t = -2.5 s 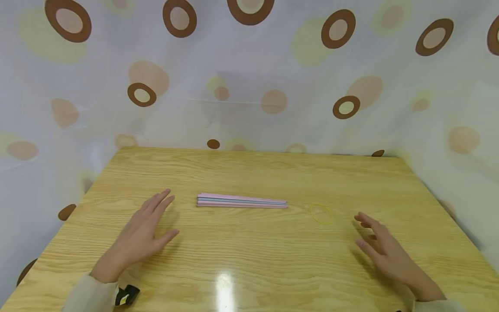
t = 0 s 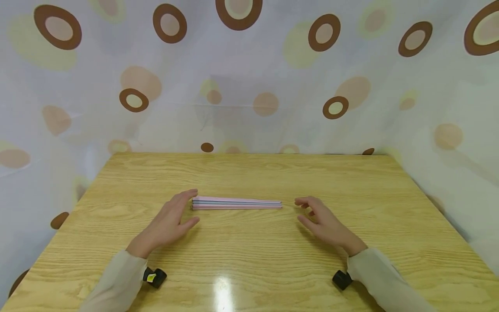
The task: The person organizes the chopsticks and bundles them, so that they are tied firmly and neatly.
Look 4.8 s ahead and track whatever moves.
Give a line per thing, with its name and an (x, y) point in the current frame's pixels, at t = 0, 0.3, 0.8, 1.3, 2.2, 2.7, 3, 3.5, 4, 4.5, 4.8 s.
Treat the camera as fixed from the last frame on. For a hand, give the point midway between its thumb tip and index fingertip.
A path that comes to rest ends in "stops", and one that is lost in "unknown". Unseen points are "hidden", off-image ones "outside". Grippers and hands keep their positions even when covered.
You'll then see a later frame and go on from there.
left hand: (206, 203) (208, 201) (210, 200) (212, 198) (210, 200) (214, 203) (215, 204) (214, 206) stops
right hand: (301, 206) (296, 205) (286, 200) (279, 199) (274, 198) (276, 192) (275, 194) (274, 196) (275, 197) (273, 199) (274, 201)

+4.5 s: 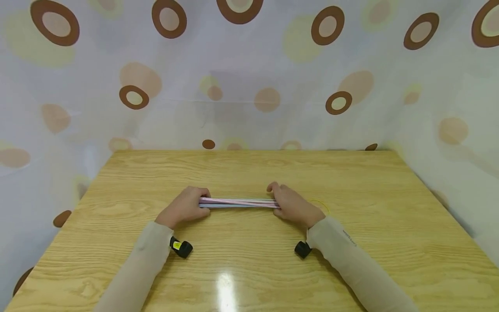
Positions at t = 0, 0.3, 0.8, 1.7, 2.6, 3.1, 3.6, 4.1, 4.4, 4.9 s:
bunch of pastel chopsticks: (239, 203) (239, 203) (241, 202) (246, 197) (249, 198) (249, 197) (250, 196) stops
left hand: (217, 205) (217, 206) (215, 208) (224, 209) (233, 211) (235, 209) (233, 209) (236, 206) stops
right hand: (275, 197) (276, 198) (279, 201) (280, 188) (285, 183) (278, 185) (282, 181) (313, 178) (320, 201) (318, 201)

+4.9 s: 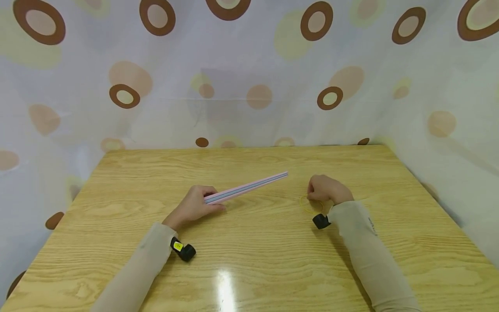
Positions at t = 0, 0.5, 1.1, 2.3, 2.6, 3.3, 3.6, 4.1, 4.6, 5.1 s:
bunch of pastel chopsticks: (242, 189) (242, 189) (242, 191) (244, 190) (247, 190) (246, 191) (245, 189) (240, 179) (236, 175) (237, 174)
yellow rubber band: (313, 201) (310, 195) (301, 174) (293, 171) (281, 176) (276, 183) (273, 186) (269, 179) (261, 180) (275, 180)
right hand: (311, 196) (310, 187) (301, 168) (290, 166) (280, 172) (273, 177) (269, 180) (269, 177) (262, 175) (273, 165)

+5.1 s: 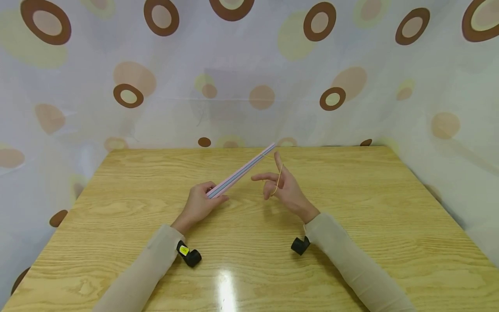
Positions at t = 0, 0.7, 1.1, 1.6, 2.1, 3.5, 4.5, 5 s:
bunch of pastel chopsticks: (239, 174) (244, 180) (245, 184) (246, 186) (245, 185) (239, 175) (243, 176) (245, 179)
yellow rubber band: (277, 180) (295, 177) (297, 180) (286, 181) (277, 184) (261, 171) (282, 178) (289, 179)
right hand: (275, 165) (292, 162) (294, 163) (280, 177) (276, 178) (264, 175) (277, 166) (292, 167)

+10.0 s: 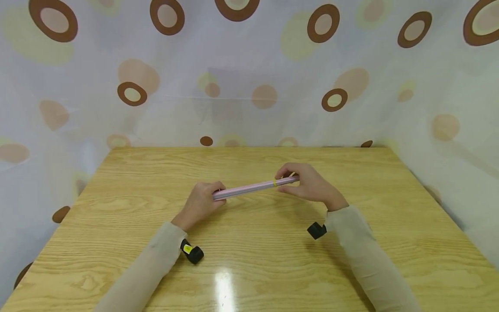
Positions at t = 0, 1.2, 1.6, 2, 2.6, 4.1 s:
bunch of pastel chopsticks: (255, 187) (258, 190) (257, 189) (259, 188) (261, 193) (263, 196)
yellow rubber band: (275, 183) (274, 188) (274, 185) (274, 186) (271, 192) (271, 195)
left hand: (232, 194) (235, 197) (235, 196) (236, 197) (238, 199) (241, 200)
right hand: (281, 184) (273, 189) (281, 186) (278, 186) (270, 193) (266, 196)

